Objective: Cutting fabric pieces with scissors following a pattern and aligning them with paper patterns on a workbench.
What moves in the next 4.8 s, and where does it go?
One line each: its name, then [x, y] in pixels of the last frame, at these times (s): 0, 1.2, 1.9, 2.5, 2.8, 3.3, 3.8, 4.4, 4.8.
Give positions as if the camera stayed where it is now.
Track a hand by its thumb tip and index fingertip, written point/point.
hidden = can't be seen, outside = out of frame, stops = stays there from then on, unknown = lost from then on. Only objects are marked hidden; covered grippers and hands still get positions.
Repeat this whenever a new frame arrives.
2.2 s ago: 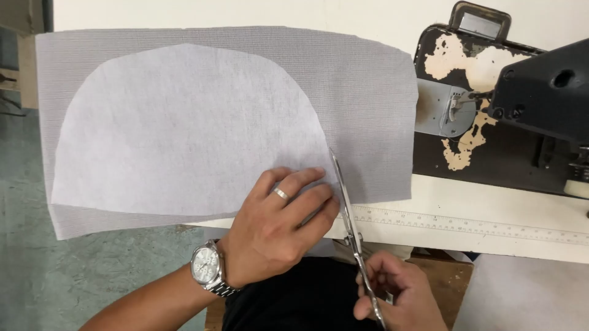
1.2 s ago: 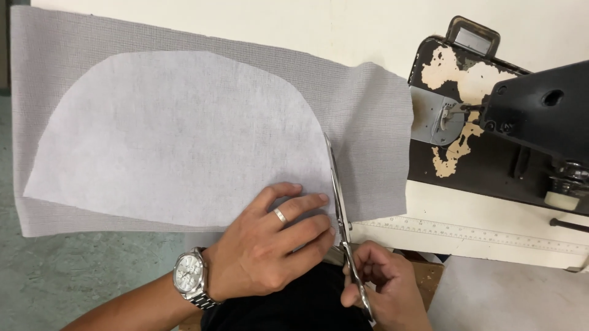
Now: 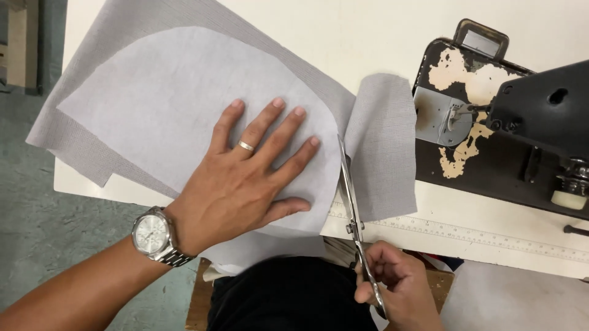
metal tailor's scissors: [355, 227] [365, 227] [358, 224] [353, 218] [353, 215] [348, 213] [354, 211] [359, 215] [359, 212]
half-round pale grey fabric panel: [207, 124] [219, 114] [225, 124] [237, 126] [239, 126] [240, 141] [245, 145] [245, 145] [236, 154]
large grey fabric offcut: [382, 147] [378, 149] [375, 152] [379, 151] [379, 150] [373, 152] [375, 152] [376, 153] [372, 157]
left hand: [314, 208]/[316, 140] [305, 180]/[293, 108] [300, 204]/[298, 130] [295, 228]/[309, 154] [289, 238]/[310, 164] [301, 194]/[283, 117] [299, 214]/[293, 134] [292, 236]/[309, 147] [307, 196]/[291, 127]
right hand: [349, 290]/[362, 276] [371, 293]/[375, 277] [356, 286]/[365, 276] [347, 278]/[361, 270] [347, 273]/[360, 266] [346, 277]/[357, 262] [346, 269]/[361, 263] [356, 280]/[366, 267] [355, 282]/[365, 263]

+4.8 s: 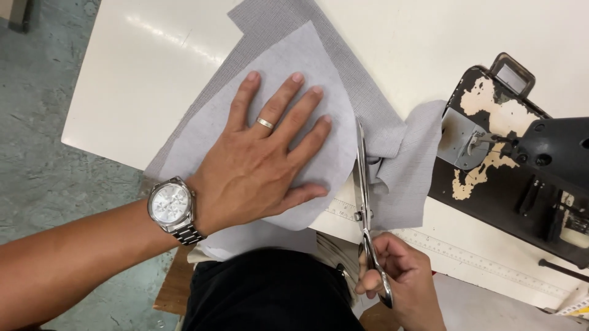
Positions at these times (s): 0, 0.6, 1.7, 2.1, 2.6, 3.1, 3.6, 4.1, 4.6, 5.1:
metal tailor's scissors: [364, 216] [364, 219] [367, 206] [370, 197] [371, 185] [382, 233] [389, 261] [368, 235] [339, 206] [336, 194]
half-round pale grey fabric panel: [267, 138] [266, 145] [263, 148] [260, 155] [261, 155] [295, 176] [299, 175] [280, 175] [279, 172] [275, 174]
large grey fabric offcut: [402, 165] [404, 172] [409, 172] [409, 170] [411, 170] [417, 164] [384, 153] stops
left hand: [331, 192]/[328, 121] [317, 214]/[333, 135] [303, 230]/[340, 157] [301, 235]/[341, 163] [297, 240]/[339, 167] [390, 114]/[428, 48] [311, 183]/[321, 126] [289, 170]/[298, 131] [285, 172]/[297, 135] [282, 178]/[296, 138]
right hand: [351, 283]/[363, 266] [348, 282]/[365, 270] [356, 268]/[368, 256] [356, 258]/[371, 246] [359, 248]/[370, 235] [397, 300]/[372, 271] [421, 310]/[403, 307] [393, 305]/[384, 291] [329, 267]/[347, 258] [324, 257]/[341, 247]

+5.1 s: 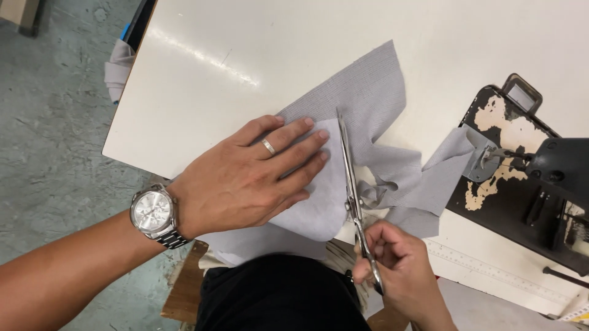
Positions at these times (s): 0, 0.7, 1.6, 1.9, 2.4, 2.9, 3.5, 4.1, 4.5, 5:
metal tailor's scissors: [354, 206] [421, 198] [389, 287] [366, 265] [358, 258] [355, 251] [366, 235] [364, 229] [367, 220] [367, 209]
half-round pale grey fabric panel: [304, 188] [236, 153] [258, 88] [249, 91] [250, 87] [249, 95] [259, 112] [271, 125] [275, 128] [277, 141]
large grey fabric offcut: [400, 165] [437, 162] [447, 157] stops
narrow grey fabric strip: hidden hidden hidden [377, 176] [379, 176] [380, 179] [379, 188] [379, 185] [379, 174] [373, 160]
left hand: [310, 192]/[325, 155] [295, 161]/[330, 146] [341, 174]/[346, 104] [340, 178]/[341, 106] [338, 184]/[340, 111] [340, 193]/[340, 119] [341, 217]/[345, 142] [331, 237]/[350, 167] [316, 257]/[345, 190] [309, 276]/[339, 215]
right hand: [343, 267]/[359, 257] [412, 236]/[412, 237] outside/[361, 314] outside/[355, 305] [333, 321]/[352, 309] [336, 308]/[349, 304] [340, 297]/[356, 285] [344, 286]/[359, 281] [348, 281]/[361, 273] [342, 264]/[357, 260]

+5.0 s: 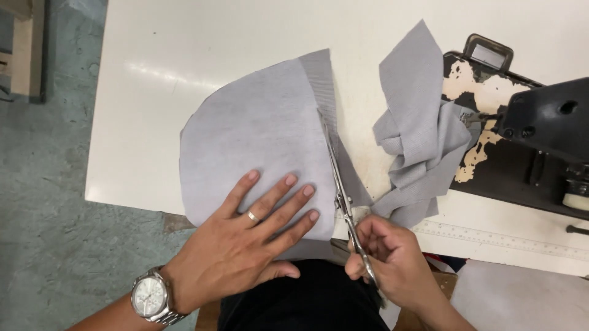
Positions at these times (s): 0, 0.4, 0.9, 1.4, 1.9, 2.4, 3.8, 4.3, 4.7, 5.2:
metal tailor's scissors: [343, 201] [342, 193] [341, 180] [454, 270] [551, 178] [547, 186] [533, 199] stops
half-round pale grey fabric panel: [260, 152] [263, 159] [265, 167] [222, 83] [222, 83] [222, 83] [298, 122] [298, 120] [309, 119] [322, 104]
large grey fabric offcut: [419, 133] [419, 133] [419, 133] [419, 133] [462, 290] hidden hidden hidden hidden hidden
narrow grey fabric strip: [342, 152] [342, 146] [342, 147] [342, 110] hidden hidden hidden hidden hidden hidden
left hand: [303, 277]/[318, 212] [309, 284]/[321, 222] [312, 292]/[318, 231] [389, 209]/[383, 124] [429, 303]/[450, 315] unknown
right hand: [340, 259]/[355, 253] [340, 250]/[361, 244] [343, 232]/[361, 231] [448, 325]/[450, 303] [509, 201]/[528, 197] [510, 203]/[519, 196] [302, 224]/[320, 174] [272, 214]/[305, 141] [282, 258]/[301, 181] [355, 142]/[369, 92]

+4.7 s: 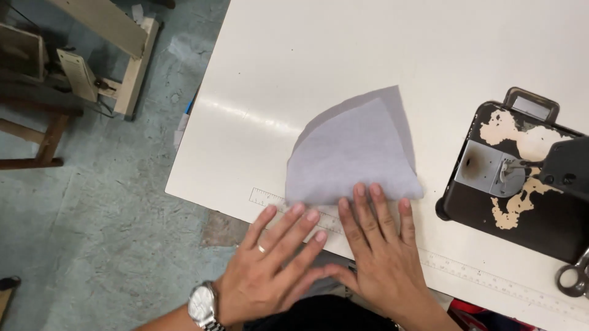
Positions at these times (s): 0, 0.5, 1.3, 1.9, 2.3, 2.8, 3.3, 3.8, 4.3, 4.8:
half-round pale grey fabric panel: [354, 152] [368, 140] [375, 139] [380, 138] [380, 137] [382, 137] [379, 138] [376, 132] [372, 133] [362, 142]
left hand: [327, 265]/[323, 227] [336, 248]/[333, 199] [362, 243]/[352, 188] [368, 237]/[353, 182] [366, 235]/[352, 181] [366, 236]/[350, 181] [368, 235]/[351, 181] [366, 235]/[349, 181] [371, 236]/[373, 181] [341, 235]/[353, 217]
right hand: [315, 275]/[343, 202] [397, 172]/[413, 130] [403, 101]/[416, 97] [410, 95]/[432, 64] [413, 86]/[435, 61] [411, 82]/[440, 66] [407, 83]/[438, 65] [352, 258]/[379, 180] [361, 254]/[386, 180] [388, 207]/[386, 177]

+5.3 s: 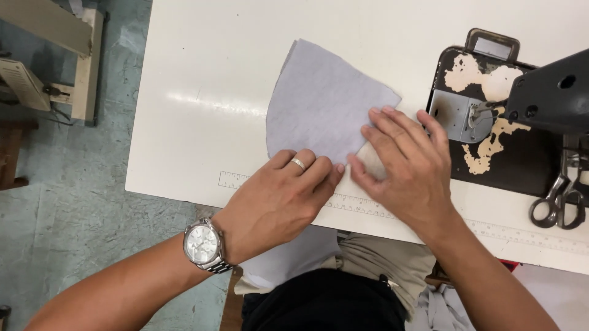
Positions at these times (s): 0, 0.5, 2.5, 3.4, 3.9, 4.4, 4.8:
half-round pale grey fabric panel: [324, 103] [326, 111] [344, 103] stops
black basket with blue rim: [128, 80] [128, 80] [128, 80] [198, 157] [193, 161] stops
crumpled grey cloth: hidden hidden hidden [214, 142] [208, 137] [166, 180] [82, 216]
left hand: [324, 183]/[336, 164] [318, 233]/[323, 195] [233, 161]/[215, 127] [207, 218]/[204, 217] [224, 152]/[206, 148] [149, 156]/[149, 154] [49, 221]/[73, 197]
right hand: [350, 148]/[364, 129] [342, 162]/[379, 114] [398, 162]/[421, 132] [397, 156]/[420, 131] [407, 155]/[429, 136] unknown

